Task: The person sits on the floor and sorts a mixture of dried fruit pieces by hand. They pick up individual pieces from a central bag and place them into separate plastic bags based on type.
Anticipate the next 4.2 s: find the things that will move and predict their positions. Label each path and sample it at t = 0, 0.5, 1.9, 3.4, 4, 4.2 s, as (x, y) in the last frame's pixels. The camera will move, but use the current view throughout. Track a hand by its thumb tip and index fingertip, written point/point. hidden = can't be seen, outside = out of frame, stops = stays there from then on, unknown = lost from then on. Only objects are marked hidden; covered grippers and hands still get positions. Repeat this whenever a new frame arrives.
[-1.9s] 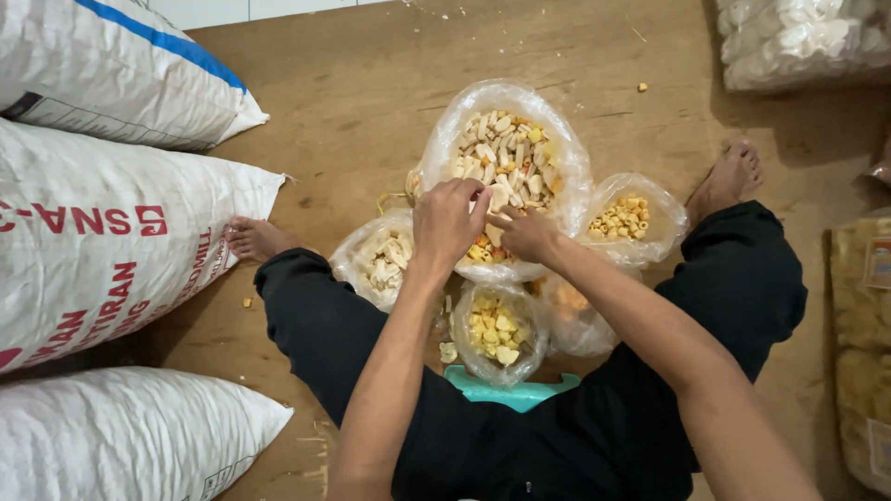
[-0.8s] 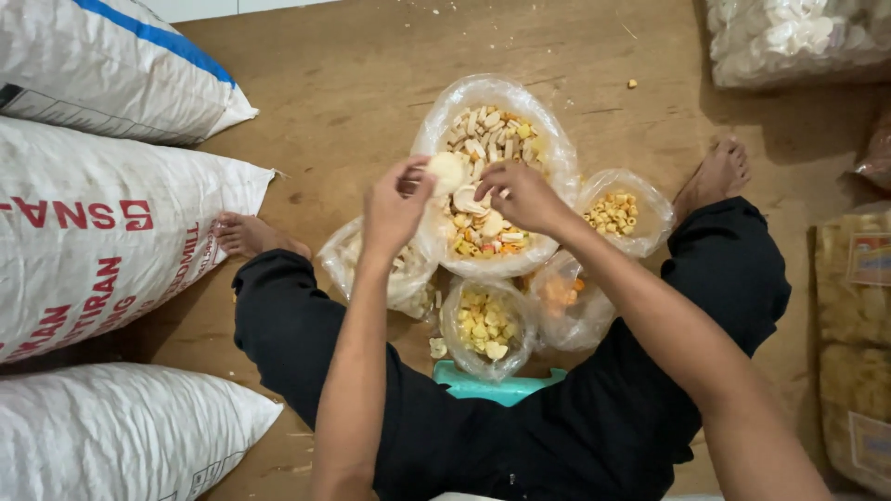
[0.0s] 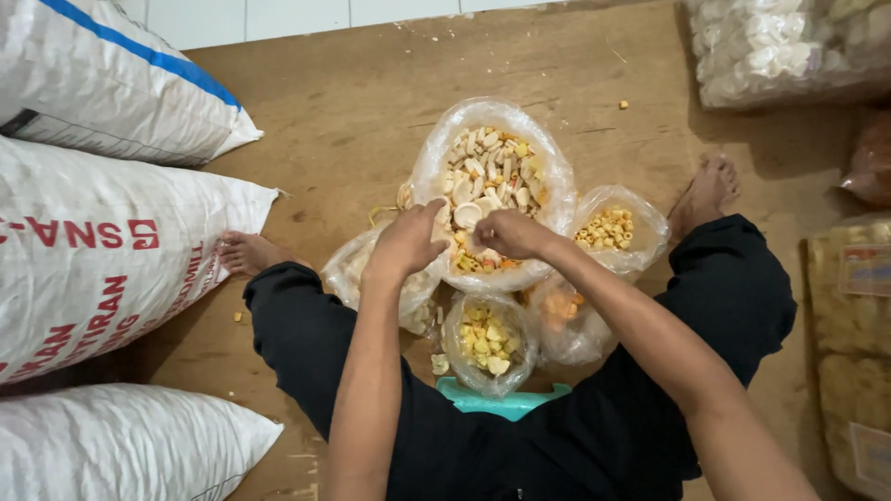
pale round slice: (444, 209) (442, 222) hidden (379, 287) stops
small white round slice: (468, 216) hidden hidden (517, 207) (498, 202) (502, 197)
large cream round slice: hidden hidden hidden (548, 213) (557, 174) (544, 180)
left hand: (445, 246)/(443, 203) (448, 235)/(451, 213) (417, 282)/(405, 252) (528, 239)/(521, 172) (510, 230)/(492, 165) (516, 225)/(497, 161)
right hand: (483, 244)/(480, 246) (477, 220)/(475, 196) (477, 227)/(476, 216) (558, 210)/(552, 190) (565, 179)/(577, 150) (553, 181)/(563, 160)

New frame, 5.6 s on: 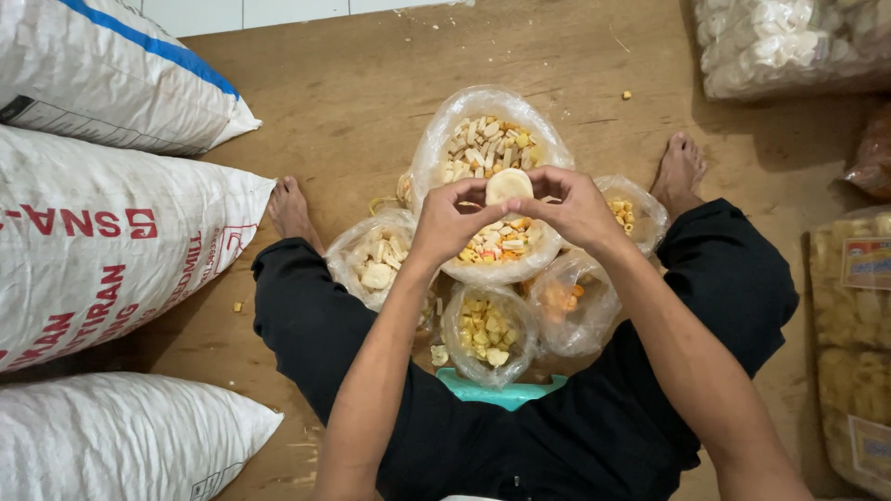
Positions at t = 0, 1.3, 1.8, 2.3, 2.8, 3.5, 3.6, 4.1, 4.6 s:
large cream round slice: (508, 189) (467, 192) (396, 245) hidden hidden hidden hidden hidden hidden
left hand: (515, 212)/(504, 183) (474, 202)/(464, 180) (398, 249)/(376, 221) (433, 233)/(417, 206) (446, 247)/(436, 218) stops
right hand: (506, 210)/(511, 183) (505, 200)/(508, 167) (533, 175)/(536, 151) (524, 211)/(513, 202) (514, 222)/(510, 224) (453, 258)/(457, 244) (454, 257)/(457, 244) (460, 245)/(461, 241) (455, 252)/(461, 250)

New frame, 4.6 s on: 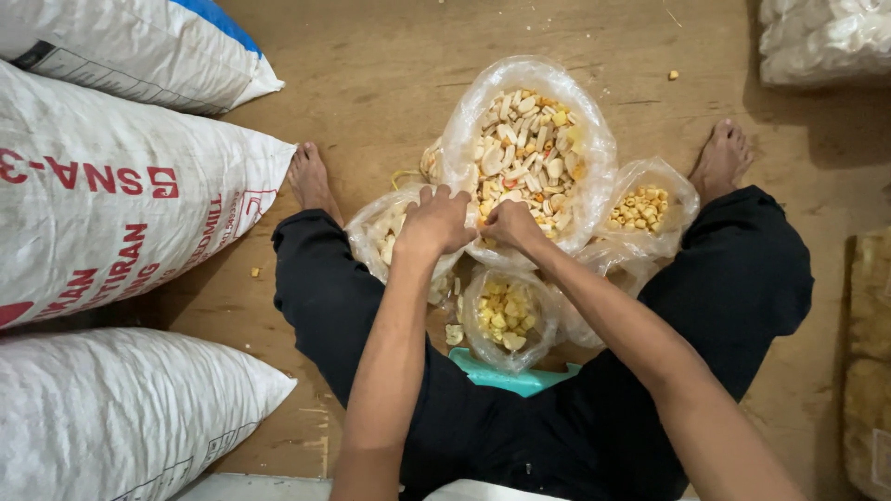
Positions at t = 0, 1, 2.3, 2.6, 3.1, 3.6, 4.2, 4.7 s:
orange stick-shaped piece: hidden hidden (557, 228) (557, 225) (539, 210) (554, 218) (566, 232) (573, 238)
small yellow-orange round piece: hidden hidden (574, 244) (575, 241) (587, 244) (598, 246) (605, 289) (605, 289)
left hand: (476, 231)/(465, 202) (477, 231)/(466, 203) (569, 244)/(575, 220) (567, 240)/(571, 211) (556, 222)/(552, 201) (572, 228)/(566, 207) (579, 244)/(576, 238) (582, 255)/(575, 240)
right hand: (478, 233)/(485, 231) (479, 227)/(482, 223) (574, 234)/(567, 225) (576, 230)/(570, 219) (764, 124)/(759, 129) (603, 247)/(597, 239) (581, 259)/(570, 216) (581, 249)/(576, 241)

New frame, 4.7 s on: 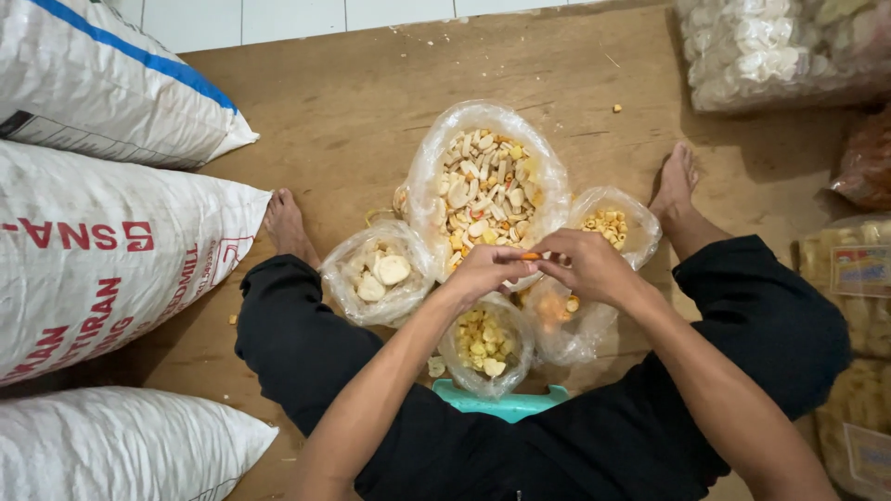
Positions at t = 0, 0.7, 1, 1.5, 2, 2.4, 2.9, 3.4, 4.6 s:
left hand: (538, 271)/(533, 259) (504, 238)/(498, 224) (503, 221)/(498, 210) (505, 225)/(498, 207) (517, 225)/(513, 208) (427, 187)/(426, 177) (481, 202)/(471, 188) (486, 203)/(474, 193) (480, 198)/(475, 194)
right hand: (537, 266)/(532, 259) (561, 301)/(558, 296) (503, 243)/(498, 228) (470, 154)/(479, 130) (482, 160)/(490, 154) (480, 231)/(473, 221) (496, 215)/(495, 197) (485, 218)/(479, 197) (561, 232)/(552, 216)

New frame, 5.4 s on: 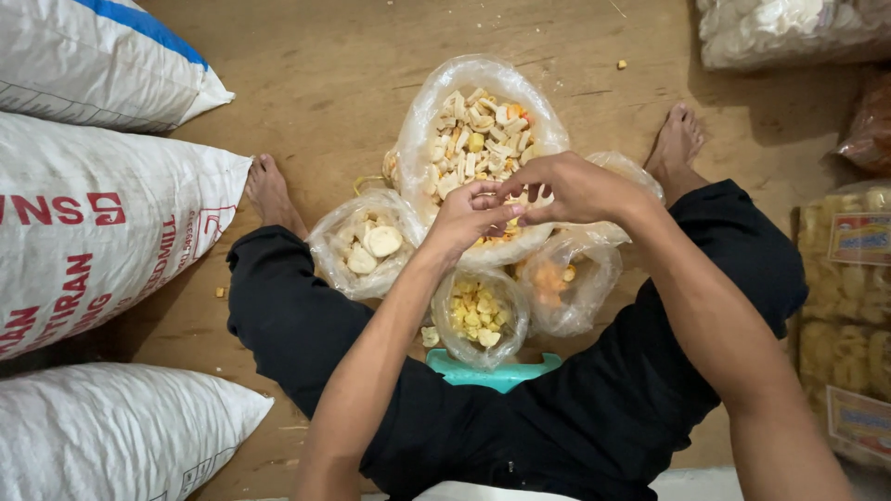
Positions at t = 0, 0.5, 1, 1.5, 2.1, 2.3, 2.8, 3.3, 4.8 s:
left hand: (523, 208)/(510, 185) (505, 210)/(499, 196) (495, 243)/(481, 233) (494, 244)/(484, 223) (487, 289)/(494, 241) (483, 319)/(493, 273) (473, 277)/(473, 246) (471, 256)/(467, 240) (462, 221)/(465, 217)
right hand: (519, 226)/(508, 201) (606, 196)/(598, 180) (510, 221)/(505, 215) (503, 213)/(497, 208) (516, 206)/(509, 193) (510, 213)/(499, 199) (504, 203)/(498, 198) (580, 188)/(576, 182) (492, 184)/(480, 180)

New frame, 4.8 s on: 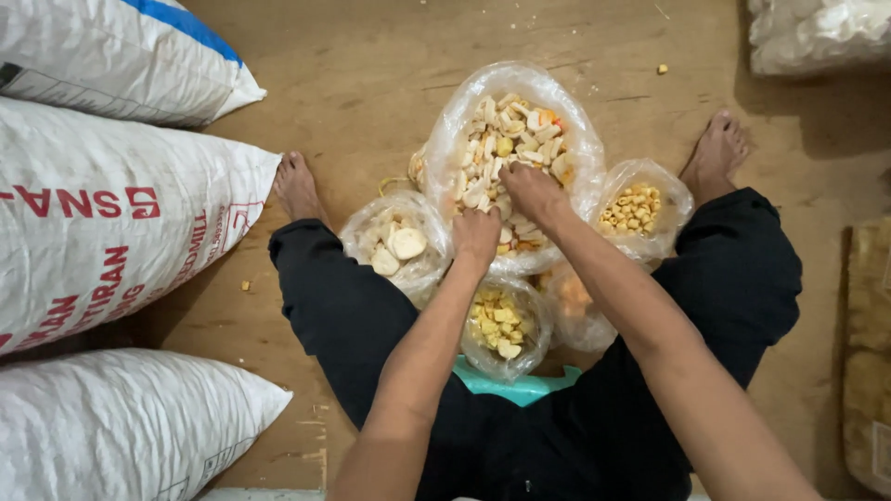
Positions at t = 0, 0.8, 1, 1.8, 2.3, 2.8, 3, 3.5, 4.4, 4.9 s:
left hand: (486, 225)/(489, 221) (487, 217)/(488, 206) (489, 201)/(489, 193) (480, 176)/(475, 168) (481, 174)/(476, 162) (487, 179)/(494, 152) (483, 202)/(487, 189) (460, 221)/(474, 204) (549, 193)/(558, 181) (487, 187)/(527, 175)
right hand: (519, 188)/(506, 184) (517, 190)/(510, 186) (511, 186)/(503, 171) (495, 196)/(503, 189) (503, 189)/(515, 179) (684, 185)/(699, 180) (680, 200)/(686, 184) (658, 190)/(678, 175) (563, 203)/(553, 180) (671, 192)/(662, 178)

